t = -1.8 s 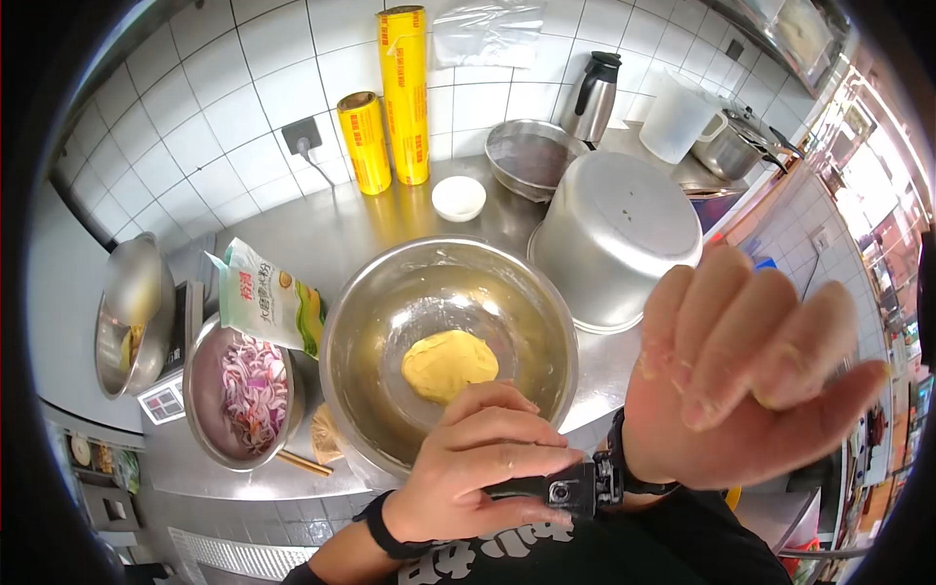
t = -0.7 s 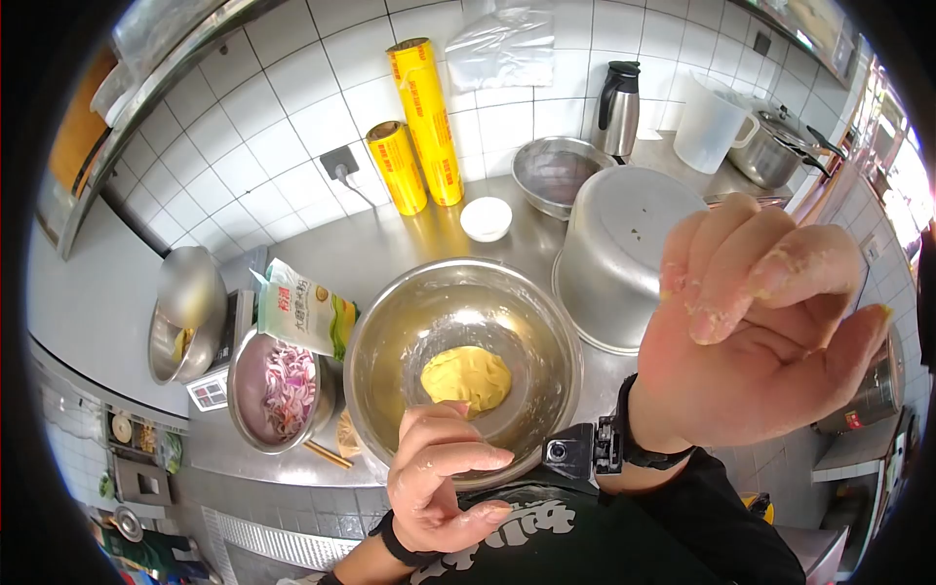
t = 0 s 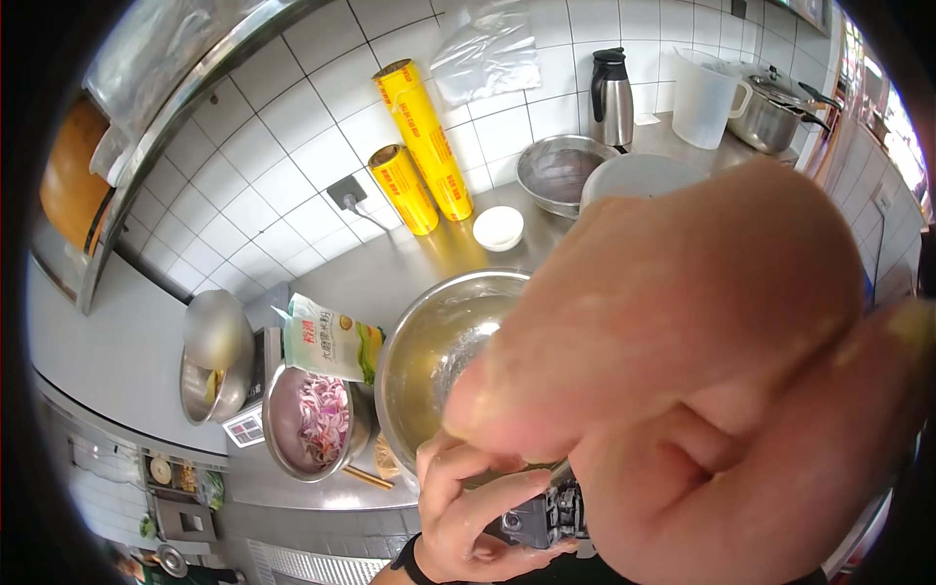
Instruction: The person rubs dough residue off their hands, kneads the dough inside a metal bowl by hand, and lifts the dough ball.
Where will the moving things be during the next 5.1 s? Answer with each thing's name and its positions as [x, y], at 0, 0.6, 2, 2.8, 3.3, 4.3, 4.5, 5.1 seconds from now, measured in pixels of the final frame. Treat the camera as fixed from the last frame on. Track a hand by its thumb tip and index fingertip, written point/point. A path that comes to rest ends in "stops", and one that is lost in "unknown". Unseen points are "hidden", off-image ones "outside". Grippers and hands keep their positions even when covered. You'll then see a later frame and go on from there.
left hand: [554, 527]/[536, 469] [512, 471]/[489, 467] [536, 458]/[505, 420] [510, 450]/[496, 409] [506, 462]/[503, 431] [498, 483]/[486, 468] [521, 510]/[525, 468] [517, 510]/[523, 484]
right hand: [792, 402]/[582, 353] [443, 178]/[441, 223] [416, 253]/[457, 269] [381, 287]/[420, 294] [548, 213]/[498, 279] [644, 534]/[534, 404] [594, 525]/[528, 405] outside/[496, 452]

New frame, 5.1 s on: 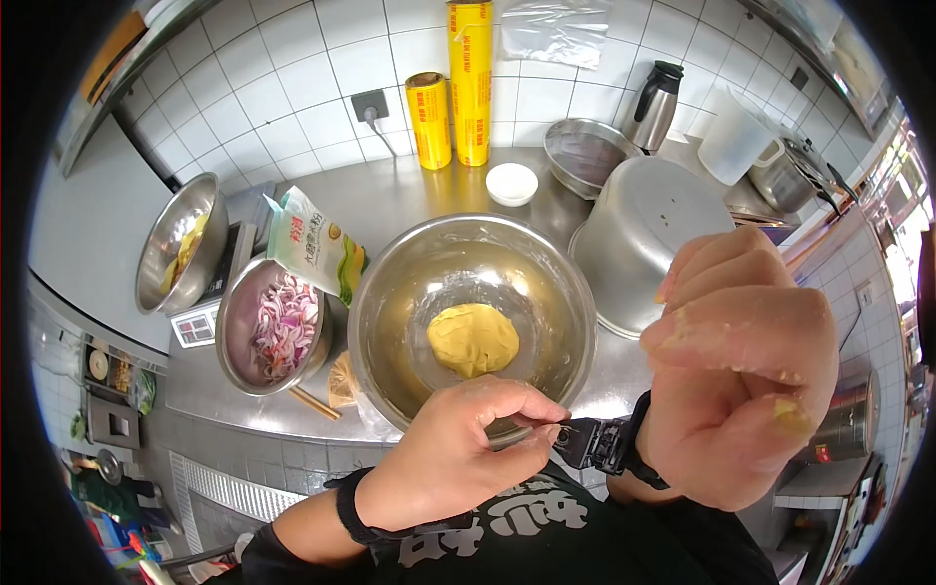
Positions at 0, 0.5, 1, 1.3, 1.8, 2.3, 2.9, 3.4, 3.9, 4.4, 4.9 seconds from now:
left hand: [551, 448]/[557, 421] [543, 451]/[558, 415] [541, 446]/[557, 396] [539, 437]/[551, 370] [540, 409]/[556, 397] [535, 413]/[550, 400] [535, 412]/[554, 399] [534, 417]/[559, 393] [534, 443]/[553, 410] [542, 459]/[564, 430] [549, 459]/[561, 441]
right hand: [796, 449]/[681, 328] [754, 520]/[689, 367] [674, 528]/[656, 363] [621, 508]/[618, 340] [580, 443]/[575, 324] [564, 424]/[566, 310] [561, 463]/[578, 324] [597, 472]/[603, 326] [611, 511]/[602, 348] [717, 504]/[650, 357] [711, 472]/[681, 342]

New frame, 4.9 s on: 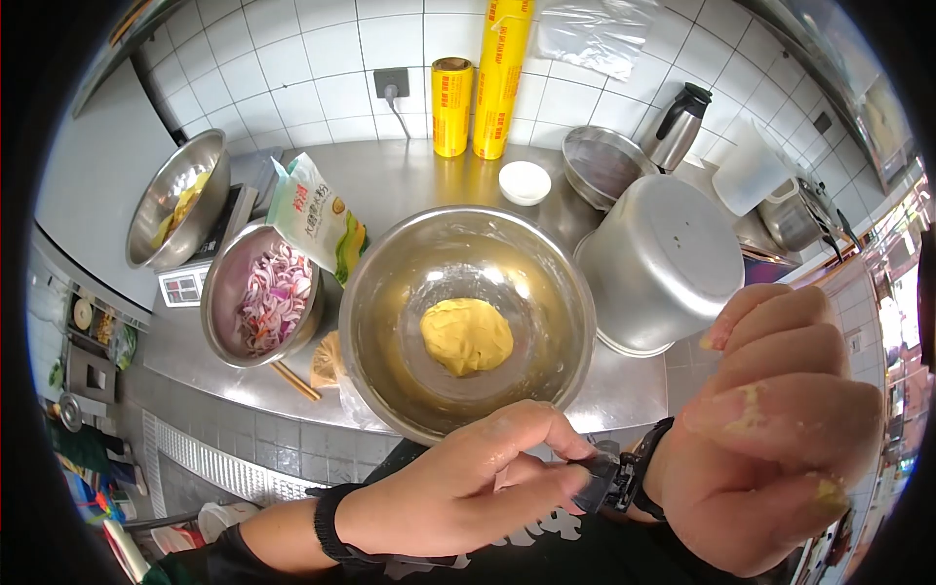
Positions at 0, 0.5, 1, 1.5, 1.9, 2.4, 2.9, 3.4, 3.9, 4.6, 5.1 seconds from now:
yellow dough ball: [467, 335] [467, 335] [463, 334] [439, 328] [421, 275] [478, 265] [401, 287] [418, 313] [379, 338] [416, 333] [445, 348]
left hand: [560, 478]/[573, 459] [474, 333]/[473, 326] [429, 288]/[423, 299] [416, 299]/[444, 309] [391, 246]/[426, 246] [395, 210]/[399, 214] [366, 267]/[427, 245] [370, 314]/[398, 246] [340, 284]/[416, 258] [359, 280]/[405, 243] [396, 309]/[445, 306]
right hand: [779, 507]/[758, 380] [613, 292]/[609, 282] [499, 290]/[514, 299] [452, 310]/[461, 305] [455, 268]/[469, 239] [535, 245]/[495, 233] [561, 275]/[535, 234] [560, 263]/[494, 236] [374, 350]/[384, 248] [440, 300]/[459, 229] [515, 303]/[516, 254]

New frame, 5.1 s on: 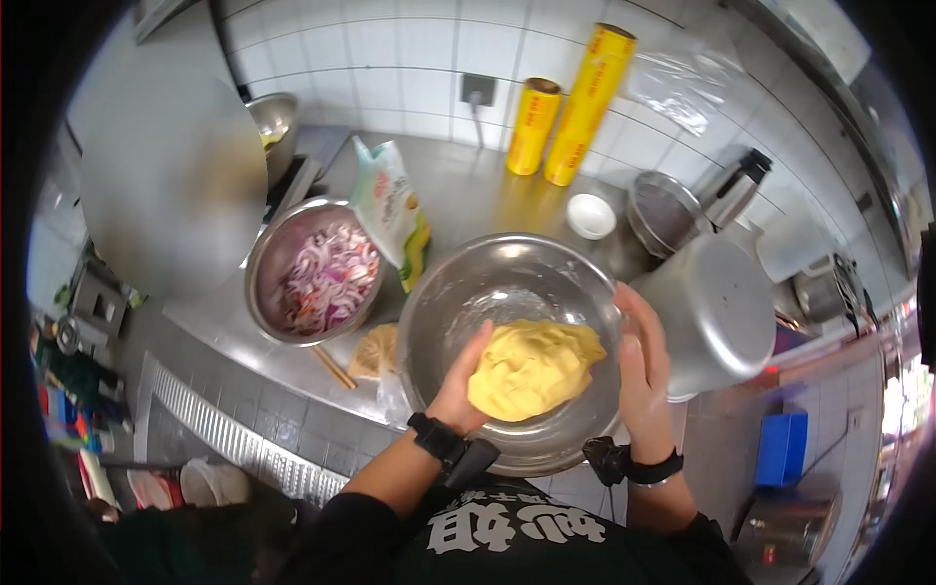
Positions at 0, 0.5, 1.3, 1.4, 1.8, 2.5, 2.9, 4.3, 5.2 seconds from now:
yellow dough ball: [532, 369] [547, 361] [564, 370] [585, 360] [528, 378] [516, 366] [522, 367] [580, 354] [543, 332]
left hand: [485, 322]/[529, 327] [490, 308]/[528, 298] [552, 304]/[561, 311] [508, 284]/[521, 286] [476, 317]/[541, 330] [460, 308]/[540, 317] [464, 305]/[552, 315] [565, 279]/[565, 270] [500, 277]/[536, 285]
right hand: [614, 341]/[619, 297] [581, 355]/[595, 329] [627, 339]/[606, 324] [647, 340]/[635, 318] [591, 390]/[576, 355] [629, 376]/[652, 338] [627, 381]/[655, 345] [606, 343]/[587, 305] [606, 307]/[591, 279]

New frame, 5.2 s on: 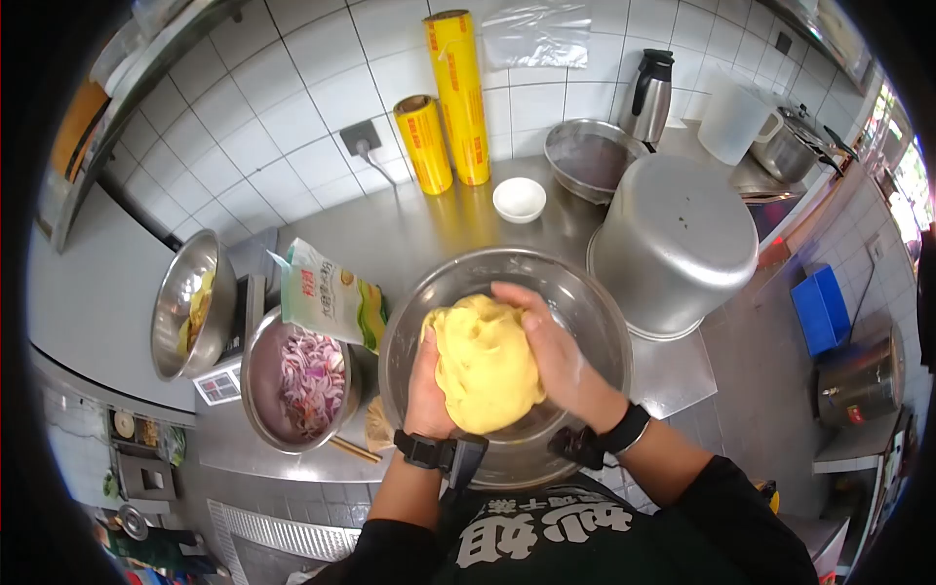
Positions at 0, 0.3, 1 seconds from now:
yellow dough ball: [484, 363] [498, 370] [461, 417]
left hand: [424, 330]/[466, 315] [504, 398]/[494, 361] [425, 370]/[421, 338]
right hand: [525, 318]/[505, 291] [552, 336]/[539, 335] [514, 343]/[487, 352]

